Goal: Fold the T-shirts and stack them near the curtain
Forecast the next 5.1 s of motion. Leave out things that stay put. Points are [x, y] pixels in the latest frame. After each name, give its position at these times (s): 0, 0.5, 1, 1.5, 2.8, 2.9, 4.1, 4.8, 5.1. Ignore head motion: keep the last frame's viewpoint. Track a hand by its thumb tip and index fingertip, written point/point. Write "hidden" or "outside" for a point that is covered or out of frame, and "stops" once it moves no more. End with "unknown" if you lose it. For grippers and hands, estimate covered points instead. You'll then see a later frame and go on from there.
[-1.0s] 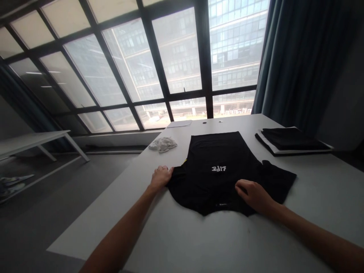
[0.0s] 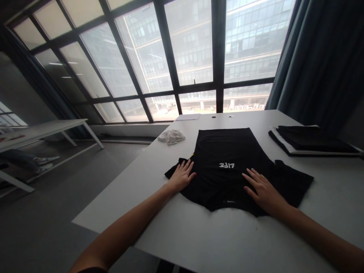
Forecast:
left hand: [196, 174]/[195, 163] [222, 174]/[226, 165] [274, 179]/[275, 166] [273, 178]/[274, 165] [276, 198]/[292, 193] [276, 199]/[292, 192] [270, 178]/[272, 168] [269, 178]/[272, 169] unknown
right hand: [245, 187]/[242, 174] [269, 168]/[269, 159] [288, 172]/[293, 165] [291, 166]/[296, 167] [281, 169]/[281, 158] [282, 171]/[283, 160] [279, 173]/[280, 162] [300, 167]/[299, 163] [288, 166]/[287, 156]

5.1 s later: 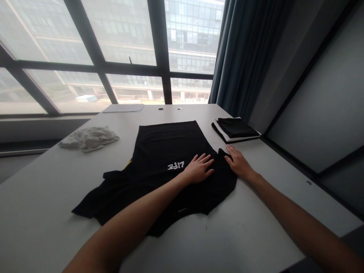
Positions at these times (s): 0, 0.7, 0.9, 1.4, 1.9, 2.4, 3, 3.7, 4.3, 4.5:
right hand: [225, 156]/[225, 147] [226, 156]/[225, 150] [226, 157]/[226, 151] [232, 158]/[234, 154] [233, 159]/[236, 160] [231, 154]/[232, 154] [219, 162]/[213, 151] [217, 161]/[211, 153] [217, 163]/[210, 157] [220, 162]/[212, 155]

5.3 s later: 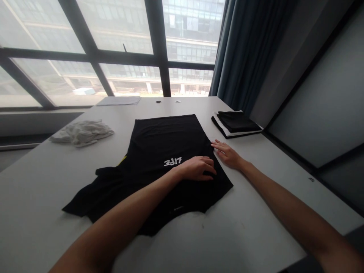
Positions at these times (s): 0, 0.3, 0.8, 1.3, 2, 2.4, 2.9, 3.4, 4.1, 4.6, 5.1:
left hand: [213, 179]/[218, 177] [213, 175]/[214, 178] [209, 162]/[213, 154] [206, 160]/[208, 151] stops
right hand: [217, 151]/[210, 145] [215, 155]/[209, 149] [214, 155]/[209, 148] [212, 155]/[208, 145] [219, 148]/[216, 140] [216, 149]/[215, 144] [211, 156]/[207, 147] [210, 156]/[206, 147] [214, 151]/[211, 143] [210, 157]/[206, 146] [211, 157]/[207, 145]

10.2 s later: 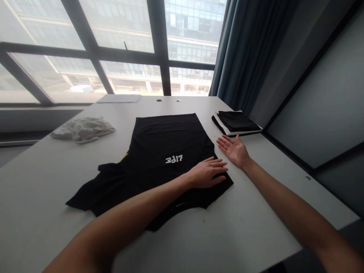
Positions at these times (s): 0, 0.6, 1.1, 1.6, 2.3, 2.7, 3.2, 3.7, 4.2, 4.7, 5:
black T-shirt with white LIFE print: [171, 161] [172, 161] [174, 162] [175, 163] [167, 167] [174, 163] [170, 165] [172, 163] stops
left hand: [225, 178]/[230, 171] [216, 164]/[214, 154] [131, 155]/[133, 148] [97, 195]/[83, 197] [114, 160]/[121, 160] [128, 163]/[131, 157] [128, 162]/[138, 158] [135, 164]/[144, 152] [139, 163]/[145, 152] [158, 180]/[161, 165] [147, 168]/[144, 155]
right hand: [237, 133]/[223, 136] [233, 135]/[219, 139] [229, 136]/[217, 140] [177, 146]/[168, 156] [131, 165]/[130, 174] [141, 178]/[145, 158] [122, 209]/[116, 197] [107, 258]/[110, 218] [104, 238]/[107, 228] [182, 139]/[174, 136] [180, 140]/[174, 137]

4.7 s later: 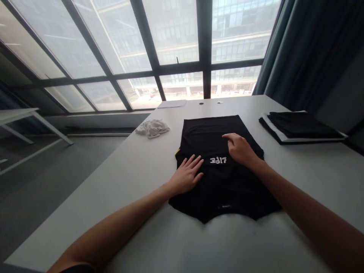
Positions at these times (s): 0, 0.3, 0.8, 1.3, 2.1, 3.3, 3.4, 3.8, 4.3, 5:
left hand: [204, 175]/[206, 161] [195, 162]/[192, 151] [196, 160]/[197, 149] [203, 172]/[203, 156] [196, 164]/[191, 150] [200, 169]/[196, 154] [200, 168]/[199, 152] [206, 181]/[213, 166] [203, 170]/[208, 157] [199, 165]/[198, 151]
right hand: [229, 140]/[220, 136] [227, 141]/[220, 137] [243, 142]/[236, 134] [237, 162]/[234, 151] [245, 156]/[246, 146] [244, 158]/[244, 150] stops

